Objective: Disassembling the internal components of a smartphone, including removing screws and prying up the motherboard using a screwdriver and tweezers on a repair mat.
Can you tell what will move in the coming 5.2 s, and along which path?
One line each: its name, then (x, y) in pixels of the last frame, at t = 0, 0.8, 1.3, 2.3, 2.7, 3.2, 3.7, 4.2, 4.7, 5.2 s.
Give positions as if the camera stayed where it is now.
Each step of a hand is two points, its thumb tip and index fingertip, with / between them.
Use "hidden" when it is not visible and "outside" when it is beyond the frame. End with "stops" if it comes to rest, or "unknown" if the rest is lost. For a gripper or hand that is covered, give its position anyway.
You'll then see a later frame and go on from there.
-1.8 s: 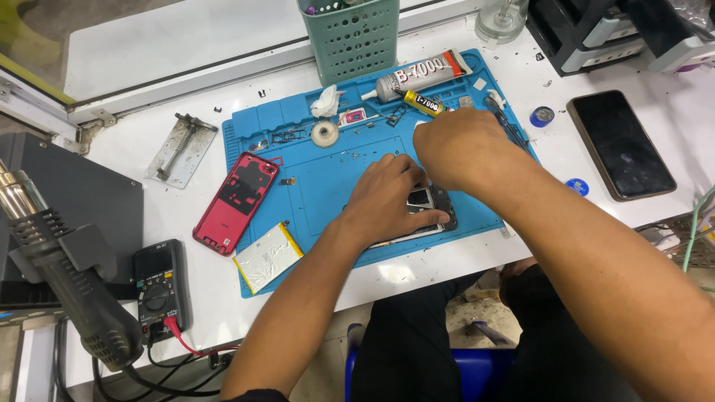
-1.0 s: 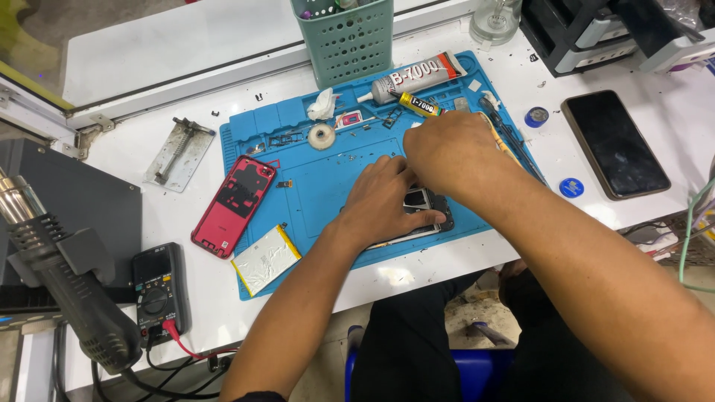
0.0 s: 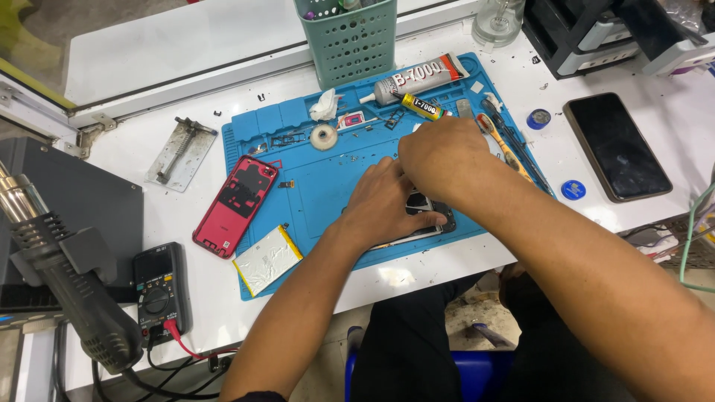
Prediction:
right hand: (436, 170)/(435, 164) (439, 173)/(438, 167) (433, 179)/(431, 172) (443, 170)/(439, 166) (443, 166)/(438, 162) (431, 183)/(431, 181) (443, 173)/(439, 168) (454, 158)/(451, 159) (437, 172)/(442, 164) (443, 178)/(440, 170)

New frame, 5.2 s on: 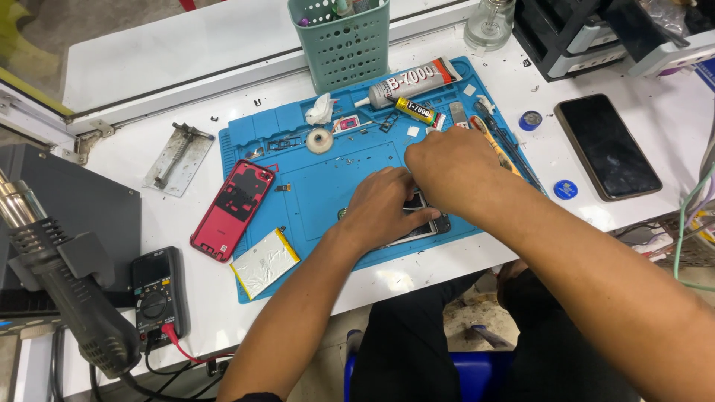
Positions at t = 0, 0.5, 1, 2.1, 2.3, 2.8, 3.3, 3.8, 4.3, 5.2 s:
silver precision screwdriver with red cap: hidden hidden hidden (479, 196) (492, 198) (496, 200) (500, 200) (512, 199) (531, 185) (513, 186)
left hand: (437, 216)/(420, 196) (437, 216)/(415, 204) (440, 213)/(416, 204) (433, 208)/(430, 189) (429, 203)/(431, 190) (425, 197)/(425, 196) (342, 145)/(345, 148) (340, 148)/(346, 153) (377, 159)/(376, 158) (405, 174)/(398, 177)
right hand: (437, 179)/(434, 171) (444, 171)/(444, 175) (430, 194)/(438, 181) (485, 203)/(471, 193) (487, 205)/(476, 194) (491, 207)/(483, 196) (499, 207)/(493, 196) (504, 204)/(502, 194) (515, 198)/(511, 186) (509, 201)/(506, 182)

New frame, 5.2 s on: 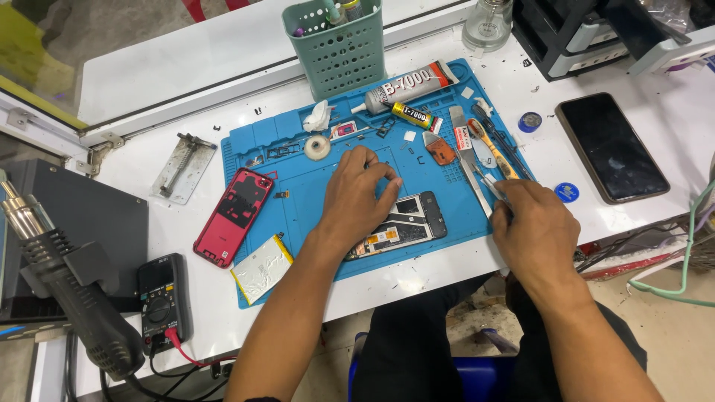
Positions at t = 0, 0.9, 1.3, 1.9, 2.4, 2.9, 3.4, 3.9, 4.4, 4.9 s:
opened smartphone chassis: (393, 224) (393, 224) (393, 224) (400, 223) (407, 213) (401, 208) stops
small black speaker cover module: (433, 214) (433, 214) (433, 214) (433, 214) (433, 214) (429, 189) (427, 191) (428, 191) (425, 189) (422, 189)
left hand: (398, 181)/(391, 184) (402, 186)/(395, 188) (408, 204)/(407, 188) (425, 248)/(415, 193) (432, 235)/(426, 181) (427, 226)/(415, 178) (426, 225)/(415, 175) (424, 226)/(416, 177) (422, 223)/(416, 178) (426, 232)/(413, 178)
right hand: (504, 206)/(500, 187) (502, 213)/(497, 193) (506, 224)/(500, 199) (507, 220)/(506, 201) (455, 217)/(455, 201) (436, 195)/(440, 177) (437, 202)/(440, 180) (431, 199)/(440, 180) (431, 199)/(437, 167) (426, 198)/(433, 175)

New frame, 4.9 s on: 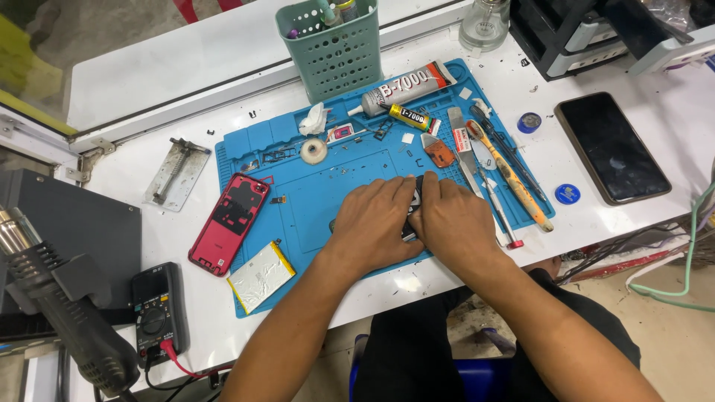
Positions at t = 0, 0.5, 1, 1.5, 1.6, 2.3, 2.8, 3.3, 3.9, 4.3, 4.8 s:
small black speaker cover module: (421, 194) (420, 195) (429, 196) (464, 190) (466, 188) (460, 187) (459, 185) (454, 185) (455, 194) (454, 199) (466, 189)
right hand: (425, 203)/(431, 179) (426, 210)/(429, 183) (435, 211)/(433, 186) (467, 193)/(461, 171) (470, 190)/(465, 167) (475, 193)/(458, 173) (475, 190)/(457, 170) (468, 189)/(456, 166) (462, 194)/(456, 184) (459, 202)/(454, 193) (473, 189)/(467, 182)

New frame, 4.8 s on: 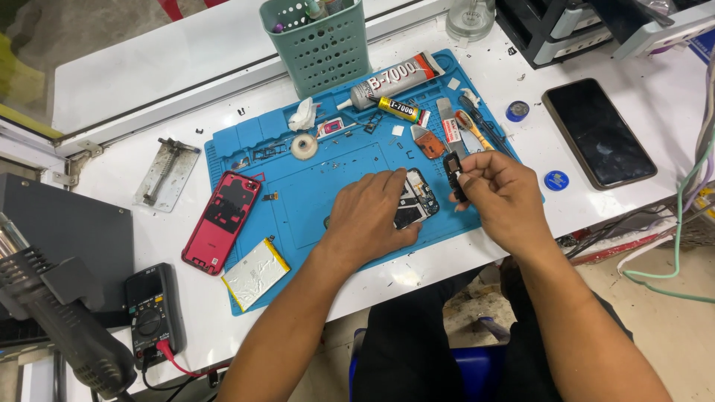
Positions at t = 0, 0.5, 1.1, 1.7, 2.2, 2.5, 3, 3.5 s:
small black speaker cover module: (455, 178) (435, 185) (421, 195) (421, 194) (425, 198) (423, 196) (424, 195) (428, 190)
right hand: (463, 178)/(457, 171) (447, 184)/(442, 176) (439, 200)/(427, 189) (438, 196)/(426, 186) (425, 203)/(421, 191) (424, 204)/(426, 192) (427, 204)/(423, 193) (449, 201)/(438, 189)

